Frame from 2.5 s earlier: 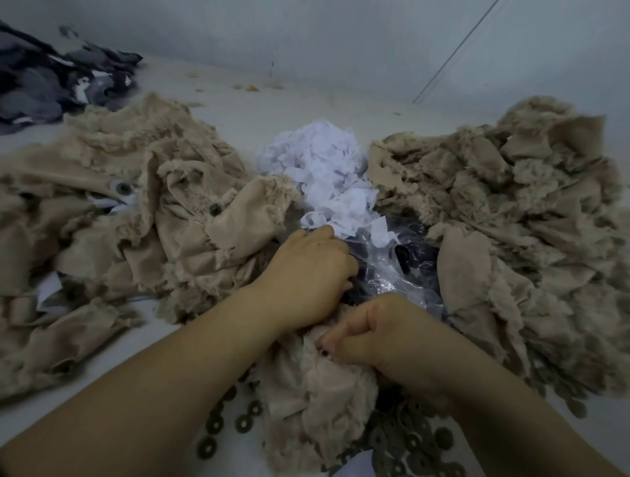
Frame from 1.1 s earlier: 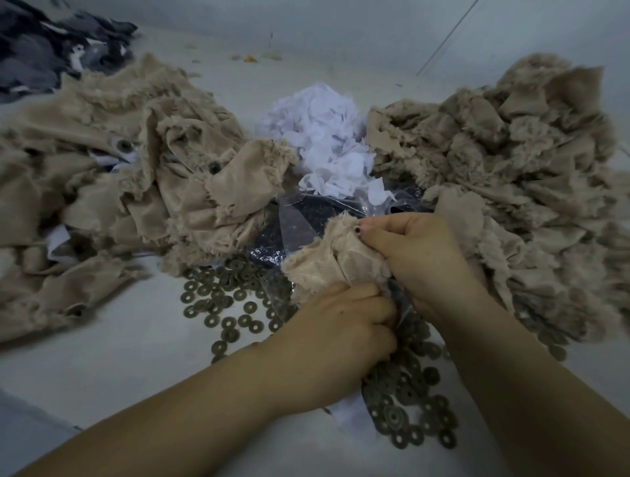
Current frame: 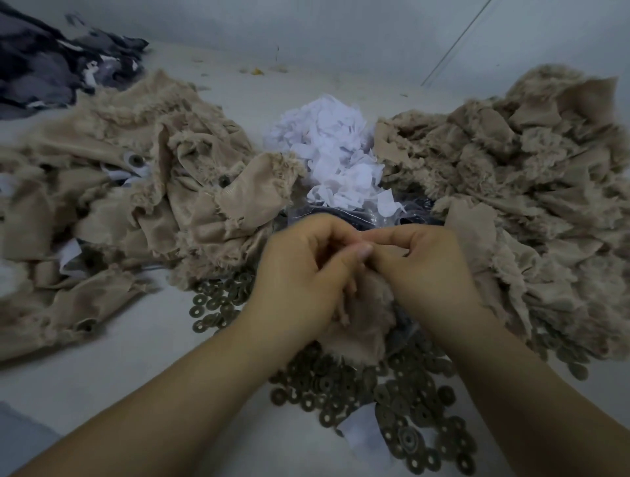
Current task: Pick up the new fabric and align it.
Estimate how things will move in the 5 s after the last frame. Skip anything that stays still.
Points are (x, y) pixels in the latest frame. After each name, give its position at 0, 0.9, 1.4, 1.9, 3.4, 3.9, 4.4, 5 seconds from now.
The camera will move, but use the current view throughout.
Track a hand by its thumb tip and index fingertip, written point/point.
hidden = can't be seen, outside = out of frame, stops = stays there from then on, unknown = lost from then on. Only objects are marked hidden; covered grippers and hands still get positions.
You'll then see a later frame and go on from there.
frayed beige fabric piece: (359, 315) (342, 278) (343, 280) (340, 280) (358, 315) (357, 318) (357, 308) (362, 281)
left hand: (362, 245)/(361, 255) (422, 372)/(415, 363) unknown
right hand: (357, 238)/(354, 237) (368, 236)/(362, 232) (370, 237)/(365, 231) (368, 240)/(363, 235) (362, 235)/(347, 233) (360, 240)/(341, 228) (364, 233)/(348, 221) (370, 232)/(360, 211)

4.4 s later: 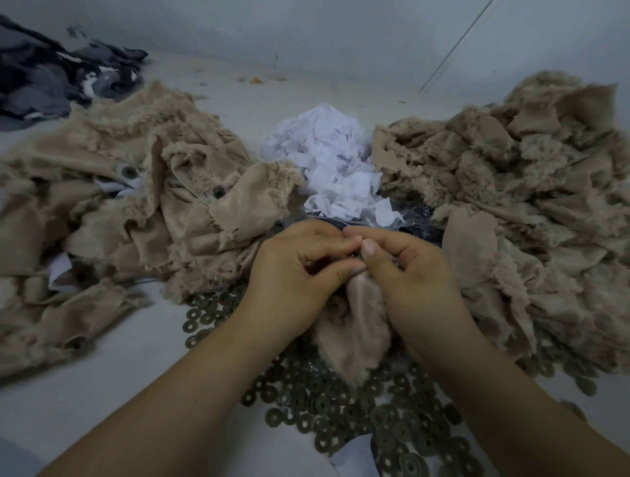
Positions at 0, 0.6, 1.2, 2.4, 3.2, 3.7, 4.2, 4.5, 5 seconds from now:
frayed beige fabric piece: (354, 323) (360, 294) (360, 297) (327, 258) (334, 263) (342, 278) (344, 285) (344, 289) (339, 296)
olive ring washer: hidden (366, 227) (366, 236) hidden (313, 213) (331, 226) (333, 230) (333, 232) (327, 234)
left hand: (359, 259)/(361, 236) (339, 252)/(338, 260) (333, 252)/(332, 262) (291, 228)/(299, 232) (303, 234)/(308, 231) (319, 247)/(320, 240) (334, 258)/(329, 258) (334, 263)/(328, 264) (333, 263)/(329, 268)
right hand: (361, 244)/(345, 233) (367, 244)/(357, 221) (379, 241)/(359, 225) (382, 239)/(373, 240) unknown

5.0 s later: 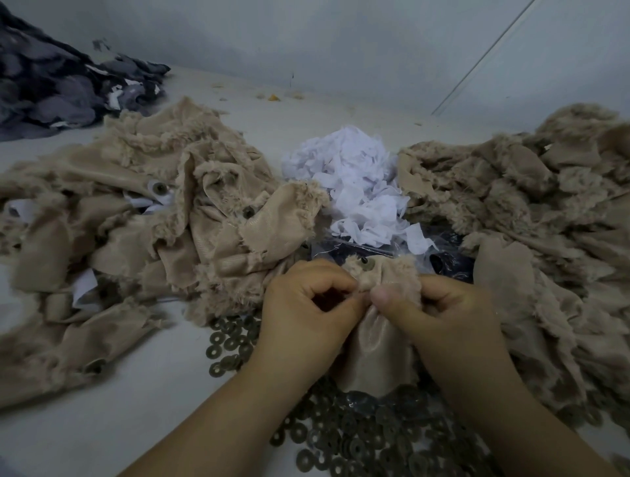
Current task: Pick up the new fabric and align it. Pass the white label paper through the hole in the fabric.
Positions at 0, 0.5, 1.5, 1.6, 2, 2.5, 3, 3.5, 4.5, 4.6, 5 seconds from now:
frayed beige fabric piece: (379, 329) (381, 330) (368, 335) (372, 326) (381, 317) (380, 327) (374, 336) (372, 335) (373, 335) (375, 333) (371, 328)
white label strip: (417, 239) (417, 239) (417, 239) (417, 239) (417, 239) (417, 239) (418, 246) (398, 237) (394, 260) (392, 263) (381, 247)
small black stud: hidden hidden (383, 290) (392, 281) (403, 273) (395, 280) (388, 290) (387, 291) (381, 294) (386, 292) (386, 294)
left hand: (371, 293)/(367, 299) (368, 291)/(366, 302) (328, 283)/(342, 281) (319, 298)/(331, 299) (313, 358)/(316, 343) (333, 264)/(349, 264) (407, 253)/(423, 225) (395, 219)/(402, 230) (377, 258)/(415, 234) (371, 258)/(414, 232) (352, 225)/(373, 222)
right hand: (368, 285)/(380, 310) (386, 294)/(369, 292) (382, 294)/(378, 270) (392, 283)/(391, 260) (402, 272)/(405, 248) (394, 281)/(394, 263) (388, 289)/(391, 268) (386, 290)/(390, 272) (381, 292)/(391, 251) (384, 289)/(393, 261) (388, 292)/(394, 270)

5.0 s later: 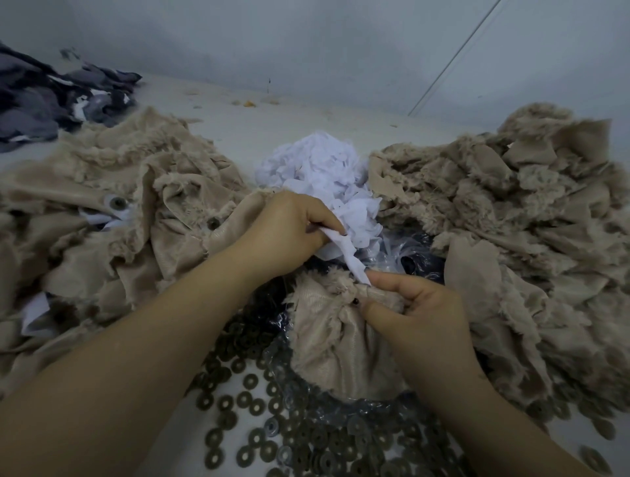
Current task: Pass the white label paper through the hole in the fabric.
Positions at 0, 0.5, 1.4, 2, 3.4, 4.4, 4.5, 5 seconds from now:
frayed beige fabric piece: (342, 336) (342, 337) (342, 338) (347, 341) (337, 337) (345, 359) (340, 361) (340, 347)
white label strip: (348, 254) (336, 243) (375, 260) (369, 275) (347, 233) (349, 304) (346, 308) (342, 298)
left hand: (321, 232)/(341, 228) (301, 214)/(325, 204) (374, 247)/(359, 257) (375, 261)/(366, 264) (317, 237)/(327, 241) (333, 308)/(358, 259) (316, 318)/(350, 263) (320, 299)/(323, 278)
right hand: (357, 299)/(361, 276) (356, 301)/(356, 276) (356, 298)/(368, 269) (365, 290)/(362, 282) (351, 304)/(348, 284) (340, 303)/(343, 290) (331, 305)/(342, 289) (343, 298)/(348, 285)

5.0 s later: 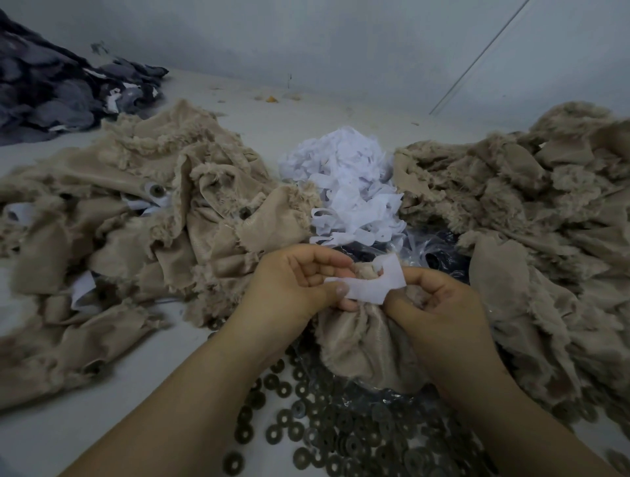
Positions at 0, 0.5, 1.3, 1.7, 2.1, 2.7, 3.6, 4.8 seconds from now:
frayed beige fabric piece: (366, 336) (367, 340) (366, 331) (367, 346) (387, 363) (373, 349) (371, 343) (369, 338)
white label strip: (374, 287) (365, 269) (369, 225) (395, 271) (390, 281) (386, 289) (382, 288) (378, 287)
left hand: (348, 289)/(352, 268) (353, 282)/(356, 277) (369, 233)/(363, 264) (382, 232)/(376, 267) (382, 306)/(394, 283) (367, 277)/(370, 282) (360, 290)/(369, 286) (350, 292)/(351, 295)
right hand: (370, 290)/(376, 277) (376, 293)/(377, 278) (375, 290)/(376, 276) (370, 288)/(371, 279) (378, 300)/(376, 302) (370, 290)/(372, 275) (371, 295)/(373, 274) (374, 295)/(380, 274)

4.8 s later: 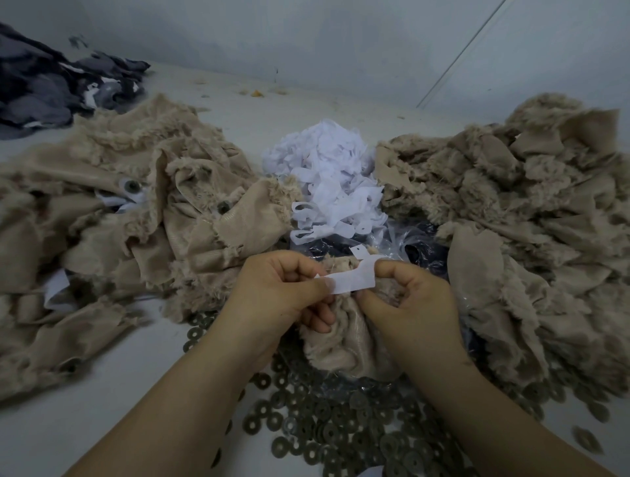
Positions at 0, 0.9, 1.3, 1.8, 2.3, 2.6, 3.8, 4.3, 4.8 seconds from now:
frayed beige fabric piece: (348, 329) (349, 333) (353, 355) (355, 345) (351, 341) (351, 341) (360, 334) stops
white label strip: (356, 278) (354, 285) (396, 277) (380, 271) (379, 276) (380, 277) (392, 277) stops
left hand: (329, 284)/(329, 287) (335, 304)/(332, 295) (378, 282)/(369, 287) (357, 283)/(355, 292) (353, 282)/(350, 292) (351, 280)/(347, 289) (342, 280)/(347, 285) (339, 277)/(339, 287) (342, 283)/(339, 292)
right hand: (354, 287)/(359, 266) (350, 285)/(359, 273) (354, 289)/(356, 284) (351, 284)/(353, 277) (348, 284)/(354, 268) (349, 282)/(352, 268) (364, 270)/(358, 270) (358, 277)/(356, 279) (356, 286)/(360, 272)

